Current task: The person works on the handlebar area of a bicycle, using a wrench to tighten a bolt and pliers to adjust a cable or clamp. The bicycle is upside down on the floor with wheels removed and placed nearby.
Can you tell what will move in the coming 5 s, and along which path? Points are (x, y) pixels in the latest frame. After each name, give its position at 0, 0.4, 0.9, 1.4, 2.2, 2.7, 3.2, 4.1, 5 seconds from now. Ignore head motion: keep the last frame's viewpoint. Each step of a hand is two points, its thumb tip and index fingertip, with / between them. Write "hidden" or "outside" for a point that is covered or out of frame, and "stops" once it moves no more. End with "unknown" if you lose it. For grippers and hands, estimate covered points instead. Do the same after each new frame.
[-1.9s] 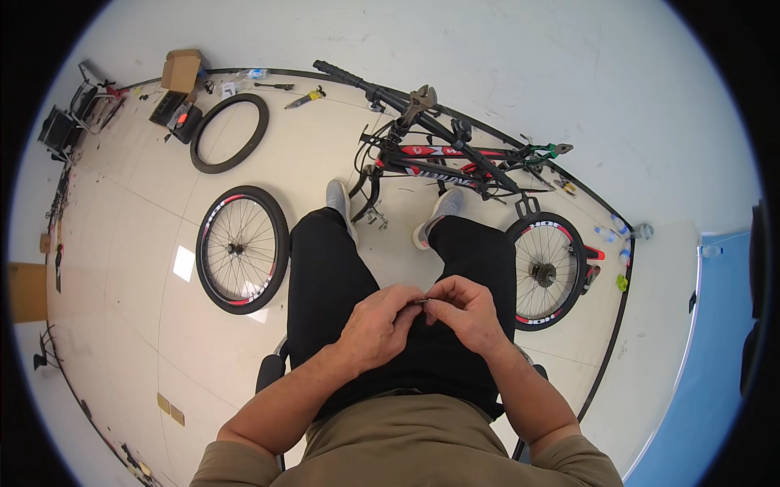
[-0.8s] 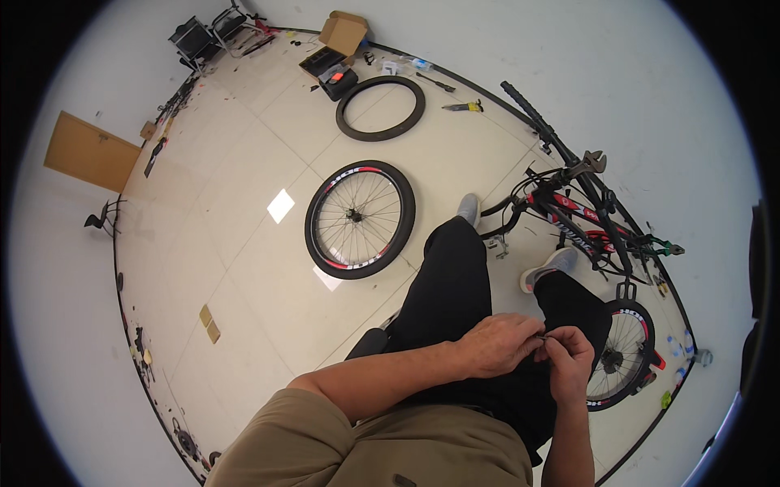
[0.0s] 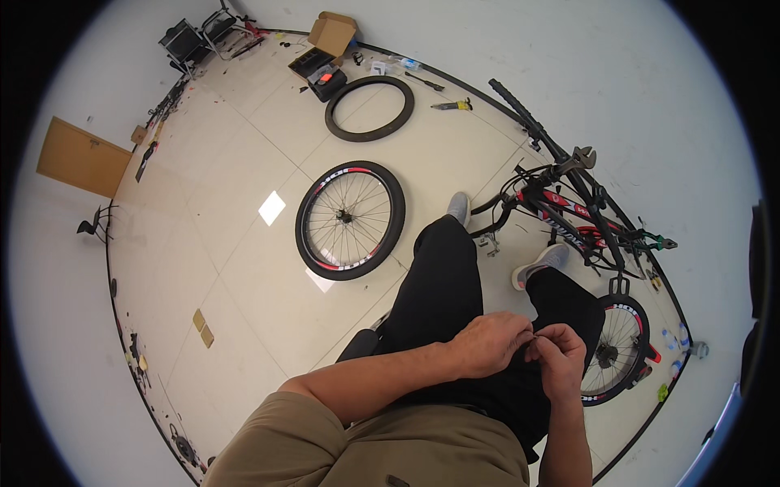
small metal bolt: (535, 337) (534, 336) hidden hidden hidden (534, 335) (532, 334) (523, 333) (518, 328)
left hand: (526, 340)/(526, 329) (529, 340)/(528, 329) (528, 339)/(524, 330) (528, 338)/(525, 329) (527, 338)/(524, 330) (530, 338)/(529, 330) (531, 339)/(532, 329) (518, 335)/(523, 327) (512, 325)/(513, 324)

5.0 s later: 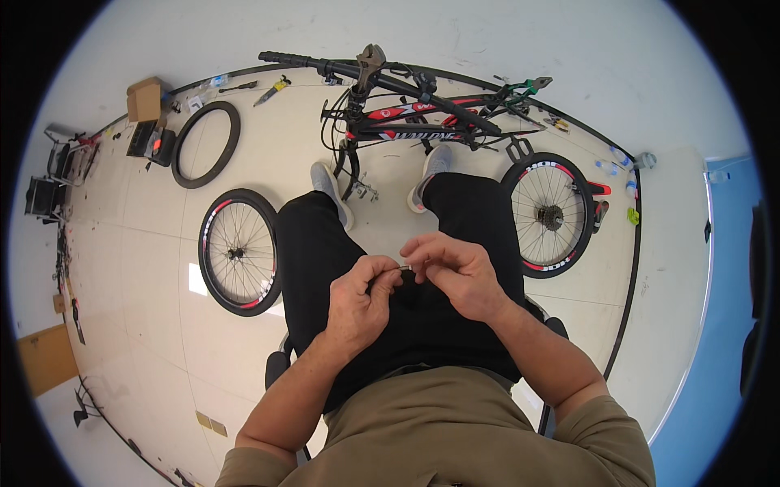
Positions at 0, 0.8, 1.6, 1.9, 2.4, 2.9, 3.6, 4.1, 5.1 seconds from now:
small metal bolt: (401, 269) (403, 268) (407, 270) (408, 267) (363, 232) (353, 135) (353, 119) (352, 123) (351, 129)
left hand: (392, 270)/(394, 269) (392, 270)/(394, 269) (399, 270)/(400, 270) (397, 268)/(400, 268) (357, 229)/(357, 230) (342, 133)/(345, 134) (348, 119)/(349, 120) (363, 126)/(359, 115) (343, 142)/(340, 129)
right hand: (428, 270)/(411, 256) (413, 269)/(409, 263) (417, 274)/(414, 268) (422, 269)/(418, 264) (424, 263)/(423, 258) (455, 240)/(455, 236) (447, 233)/(446, 228) (421, 207)/(421, 204) (361, 129)/(362, 128)

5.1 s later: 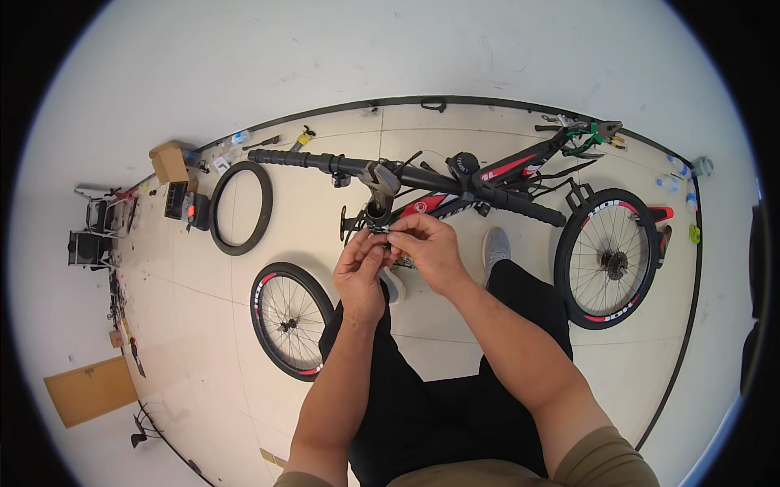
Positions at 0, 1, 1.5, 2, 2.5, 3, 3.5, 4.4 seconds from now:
right hand: (393, 234)/(393, 231) (392, 236)/(394, 233) (392, 240)/(395, 235) (392, 239)/(396, 235) (395, 233)/(395, 233) (393, 237)/(394, 233) (413, 244)/(398, 232) (408, 250)/(398, 241)

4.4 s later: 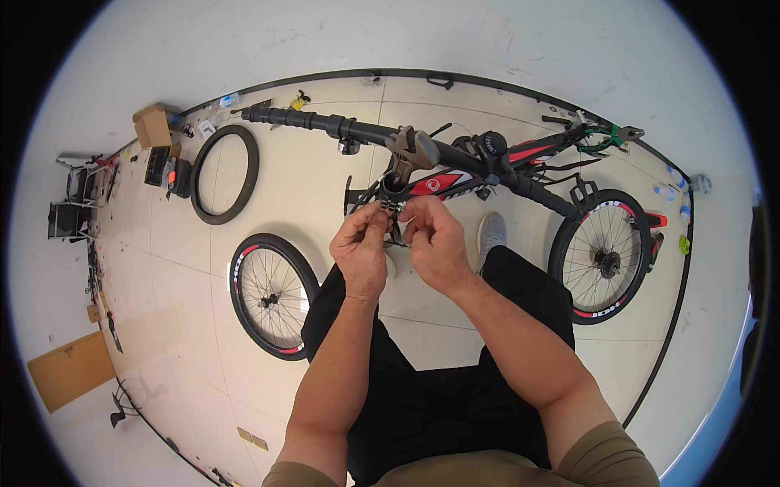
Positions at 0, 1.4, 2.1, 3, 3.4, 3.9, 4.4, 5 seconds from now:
adjustable wrench: (409, 153) (409, 153) (409, 153) (409, 153) (409, 153) (414, 154) (517, 161) (470, 319)
left hand: (381, 216)/(380, 205) (389, 218)/(380, 202) (390, 218)/(382, 203) (390, 222)/(378, 205) (404, 221)/(384, 203) (406, 216)/(388, 202) (410, 212)/(398, 199) (421, 200)/(428, 197)
right hand: (415, 229)/(405, 219) (402, 215)/(405, 214) (402, 214)/(404, 215) (400, 212)/(400, 217) (419, 206)/(419, 189) (401, 167)/(403, 154) (525, 146)/(501, 137) (461, 295)/(462, 294)

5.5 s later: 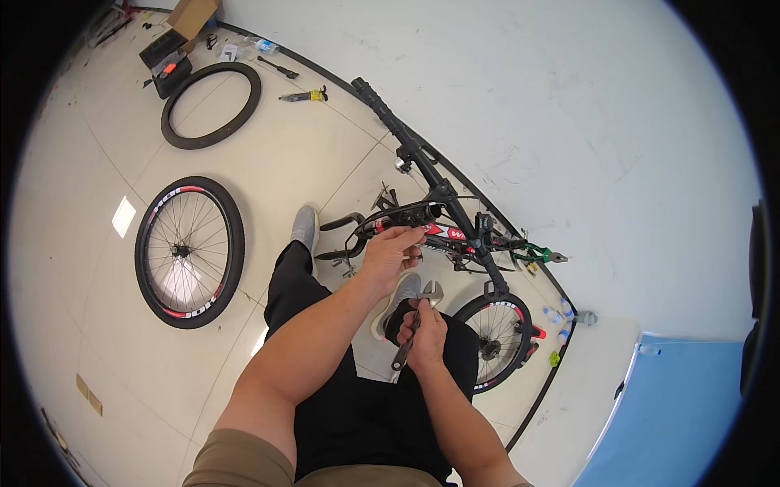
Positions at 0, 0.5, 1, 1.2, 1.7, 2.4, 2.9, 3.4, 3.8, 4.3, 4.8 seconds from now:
adjustable wrench: (416, 326) (469, 330) (472, 355) (469, 351) (470, 348) (470, 348) (471, 348) (442, 313) (419, 258) (404, 250) (408, 238)
left hand: (419, 229)/(417, 232) (421, 229)/(419, 234) (414, 228)/(412, 226) (406, 228)/(405, 217) (405, 231)/(408, 216) (407, 234)/(406, 214) (406, 235)/(405, 215) (390, 251)/(387, 222) (325, 274)/(331, 258) (366, 244)/(368, 217) (379, 247)/(373, 208)
right hand: (424, 299)/(411, 304) (485, 300)/(465, 314) (480, 328)/(464, 343) (475, 323)/(461, 338) (479, 323)/(464, 331) (480, 323)/(465, 330) (480, 322)/(465, 329) (448, 283)/(434, 293) (408, 246)/(399, 257) (390, 256)/(384, 259) (401, 251)/(401, 249)

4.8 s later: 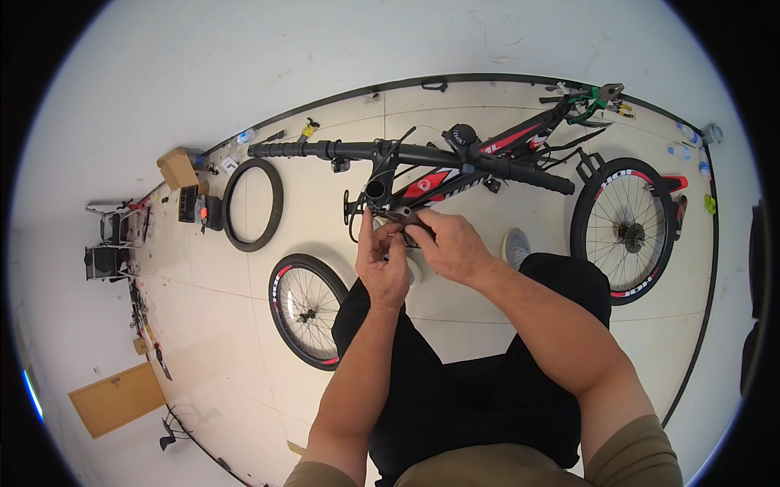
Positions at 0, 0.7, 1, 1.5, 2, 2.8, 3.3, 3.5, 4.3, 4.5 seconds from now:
adjustable wrench: (402, 219) (415, 215) (417, 211) (426, 211) (423, 210) (420, 216) (422, 214) (423, 211) stops
left hand: (399, 237)/(368, 210) (405, 234)/(375, 205) (408, 231)/(382, 202) stops
right hand: (413, 230)/(418, 225) (415, 227)/(419, 220) (418, 223)/(424, 217) (420, 222)/(428, 216) (418, 218)/(426, 213) (425, 221)/(420, 220) (423, 221)/(419, 211) (422, 217)/(418, 204) (426, 221)/(430, 217) (426, 220)/(432, 216)

